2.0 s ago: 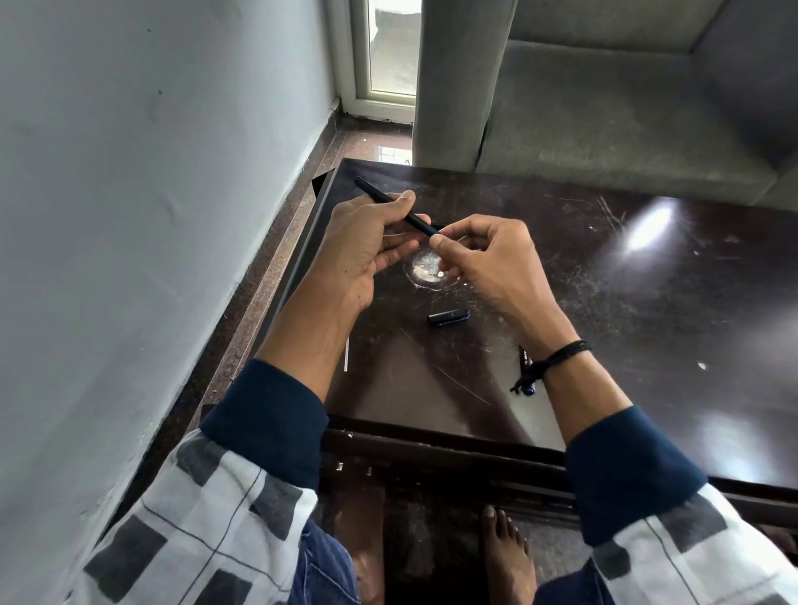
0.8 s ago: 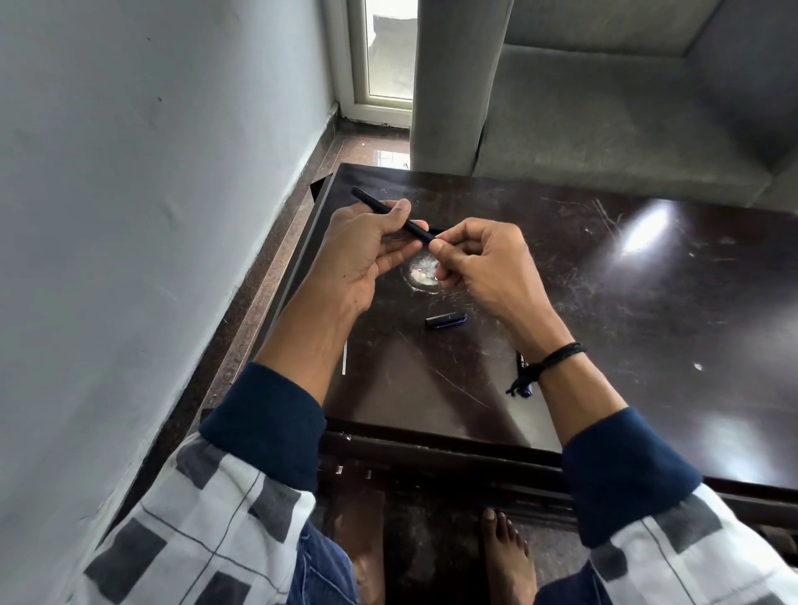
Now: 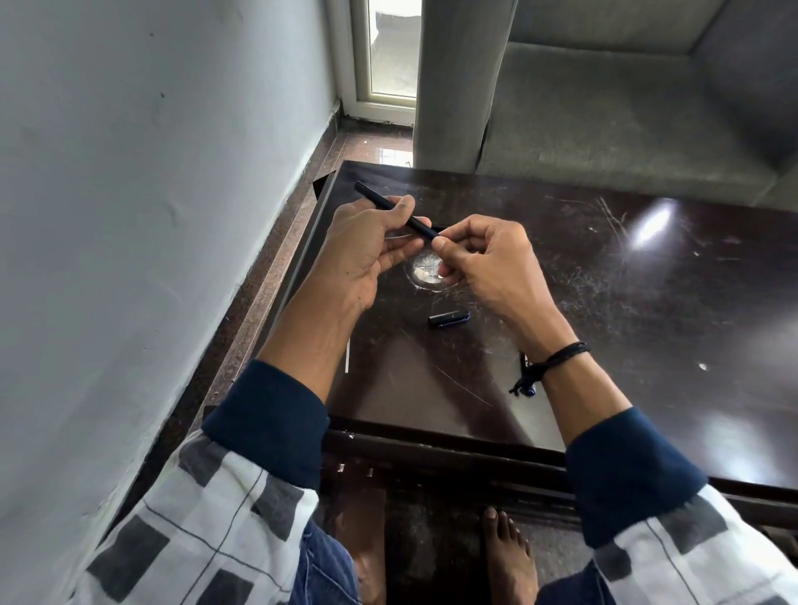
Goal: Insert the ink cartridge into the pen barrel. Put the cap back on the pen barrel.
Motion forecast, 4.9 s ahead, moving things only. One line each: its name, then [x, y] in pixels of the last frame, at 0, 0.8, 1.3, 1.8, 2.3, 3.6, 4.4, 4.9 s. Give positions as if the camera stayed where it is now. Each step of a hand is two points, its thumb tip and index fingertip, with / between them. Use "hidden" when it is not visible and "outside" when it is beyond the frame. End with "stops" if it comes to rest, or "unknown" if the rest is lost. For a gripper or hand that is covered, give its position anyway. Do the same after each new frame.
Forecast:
black pen with blue tip: [400, 213] [399, 213] [399, 214] [398, 213] [399, 215] [387, 212] [394, 215] [418, 227]
black pen cap: [449, 319] [449, 319] [449, 319] [449, 319] [449, 319] [454, 269] [454, 262] [452, 255]
left hand: [412, 205]/[412, 207] [413, 203]/[412, 204] [413, 201]/[412, 204] [412, 202]/[412, 205] [410, 207]/[409, 208] [391, 198]/[389, 199] [399, 203]/[397, 201] [423, 215]/[423, 216]
right hand: [438, 242]/[438, 247] [436, 241]/[436, 248] [435, 242]/[436, 249] [434, 244]/[435, 249] [438, 248]/[438, 250] [449, 286]/[463, 274] [444, 274]/[459, 264] [444, 266]/[455, 256]

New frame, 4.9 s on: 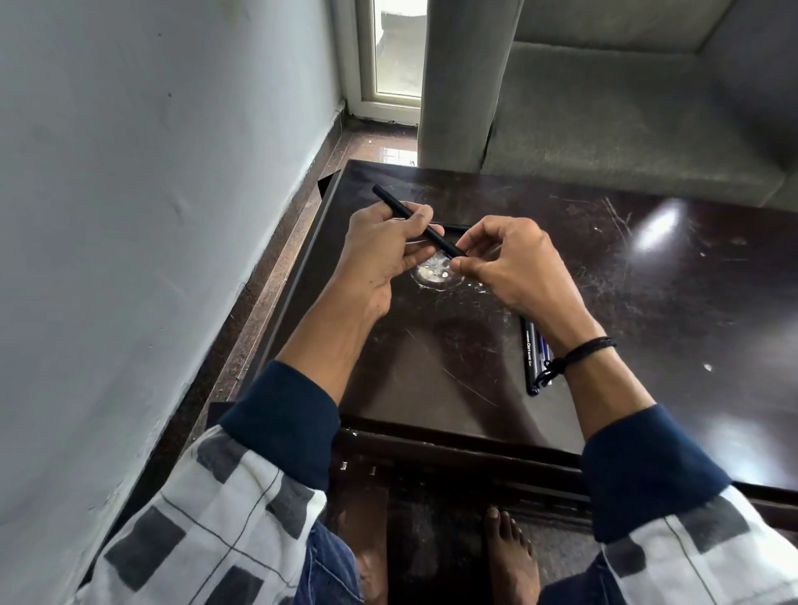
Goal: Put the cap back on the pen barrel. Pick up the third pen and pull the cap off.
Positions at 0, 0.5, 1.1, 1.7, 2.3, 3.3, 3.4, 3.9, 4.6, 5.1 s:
black pen with blue tip: [423, 226] [425, 228] [451, 219] [449, 209] [438, 219] [443, 225] [444, 225] [447, 218] stops
black pen cap: [456, 253] [458, 256] [456, 195] [488, 225] [476, 230] [477, 230] [477, 230] [480, 220] stops
black pen barrel: [529, 359] [529, 359] [529, 359] [529, 359] [529, 359] [529, 359] [529, 359] [529, 359] [529, 359] [501, 337]
black pen cap: hidden hidden [527, 300] [527, 300] [527, 300] [527, 300] [527, 300] [527, 300] [493, 299] [467, 299]
left hand: [428, 213]/[427, 215] [435, 219]/[436, 223] [468, 218]/[472, 214] [420, 203]/[411, 200] [398, 215]/[392, 204] [399, 226]/[396, 217] [396, 227]/[403, 222] [405, 213]/[407, 201] [432, 227]/[437, 221] [455, 272]/[458, 277]
right hand: [448, 264]/[459, 254] [453, 268]/[463, 262] [506, 189]/[503, 201] [499, 228]/[503, 223] [490, 237]/[492, 236] [489, 232]/[490, 229] [491, 230]/[491, 228] [518, 255]/[522, 253] [502, 300]/[507, 291] [467, 319]/[464, 297]

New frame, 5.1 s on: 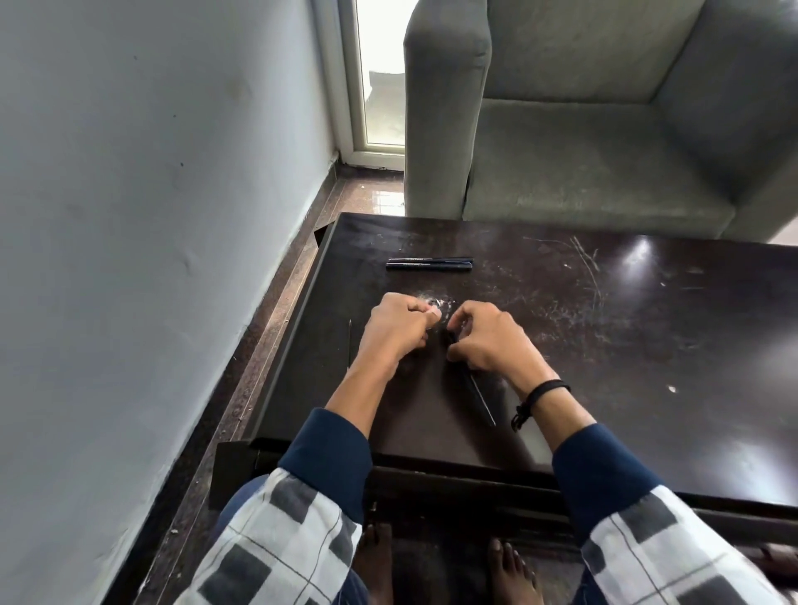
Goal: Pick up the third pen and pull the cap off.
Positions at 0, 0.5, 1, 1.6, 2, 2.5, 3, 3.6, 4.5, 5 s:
black pen barrel: [482, 367] [457, 351] [457, 347] [458, 341] [448, 330] [440, 317] [431, 328] [429, 324] [439, 292] [401, 263]
black pen cap: [450, 337] [412, 293] [398, 287] [403, 318] [408, 344] stops
blue-tipped pen grip section: hidden hidden hidden [453, 285] [459, 278] [468, 276] [469, 275] [462, 270] [468, 275] [437, 279]
left hand: [439, 313]/[441, 317] [422, 299]/[426, 288] [405, 290]/[407, 276] [416, 328]/[407, 298] [441, 308]/[427, 304] [453, 310]/[452, 309] [442, 306]/[455, 313] [438, 301]/[448, 309] [434, 294]/[443, 292] [423, 276]/[426, 267]
right hand: [452, 355]/[448, 335] [425, 318]/[427, 313] [412, 300]/[417, 309] [445, 293]/[441, 295] [457, 287]/[443, 286] [453, 272]/[454, 288] [455, 277]/[470, 272] [447, 270]/[460, 266] [451, 284]/[463, 266] [440, 288]/[445, 270]

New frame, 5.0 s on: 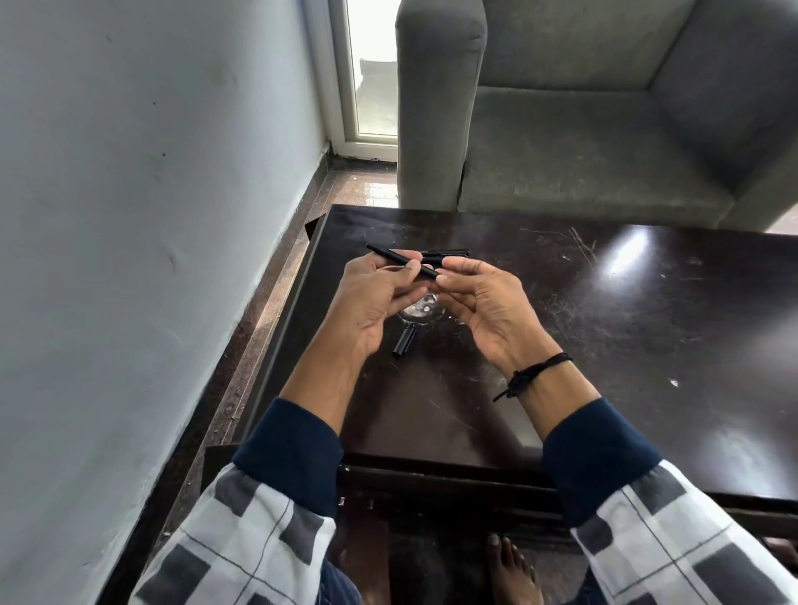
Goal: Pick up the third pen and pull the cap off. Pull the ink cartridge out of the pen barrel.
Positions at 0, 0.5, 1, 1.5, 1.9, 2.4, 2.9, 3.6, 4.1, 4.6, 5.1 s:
black pen barrel: [395, 257] [389, 255] [387, 255] [389, 255] [386, 256] [373, 250] [335, 246] [360, 253] [378, 261] [367, 257] [369, 254]
blue-tipped pen grip section: [433, 273] [430, 274] [429, 275] [428, 272] [428, 274] [436, 274] [450, 304] [459, 331] stops
blue ink cartridge: hidden hidden hidden hidden hidden [422, 269] [391, 253] [422, 259] [444, 255] [490, 257] [542, 332]
left hand: [418, 270]/[421, 260] [409, 263]/[413, 259] [408, 262]/[413, 258] [408, 264]/[413, 257] [407, 264]/[411, 258] [389, 255]/[393, 248] [352, 246]/[351, 237] [377, 254]/[377, 246] [396, 259]/[400, 256] [386, 257]/[387, 252] [387, 252]/[387, 254]
right hand: [436, 283]/[441, 264] [433, 267]/[437, 273] [436, 270]/[436, 279] [434, 277]/[435, 275] [433, 279]/[438, 274] [437, 278]/[435, 277] [453, 312]/[457, 304] [427, 276]/[432, 272] [445, 262]/[445, 253] [508, 249]/[509, 246] [531, 308]/[536, 314]

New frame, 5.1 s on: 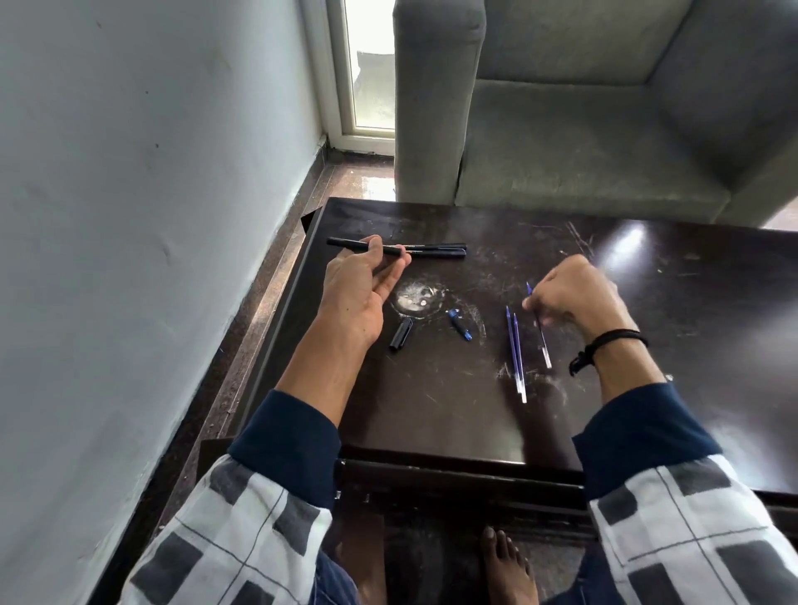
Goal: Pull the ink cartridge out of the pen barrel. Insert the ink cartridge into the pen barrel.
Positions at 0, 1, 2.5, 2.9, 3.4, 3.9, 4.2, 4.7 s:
black pen barrel: [365, 247] [319, 228] [352, 224] [357, 229] [375, 240] [346, 230] [361, 232] [353, 230]
blue ink cartridge: [539, 326] [498, 340] stops
black ink cartridge with white end: [333, 373] [333, 373] [392, 261] [392, 265] [398, 270] [389, 263] stops
left hand: [383, 245]/[383, 247] [335, 224]/[341, 224] [370, 229]/[374, 226] [373, 239]/[380, 233] [388, 252]/[395, 247] [365, 238]/[368, 235] [377, 243]/[382, 237] [371, 238]/[373, 235]
right hand: [527, 302]/[533, 308] [358, 357]/[340, 355] [412, 269]/[405, 269] [408, 270]/[405, 272] [407, 272]/[408, 270] [408, 270]/[406, 272] [404, 263]/[415, 265] [408, 269]/[412, 272]

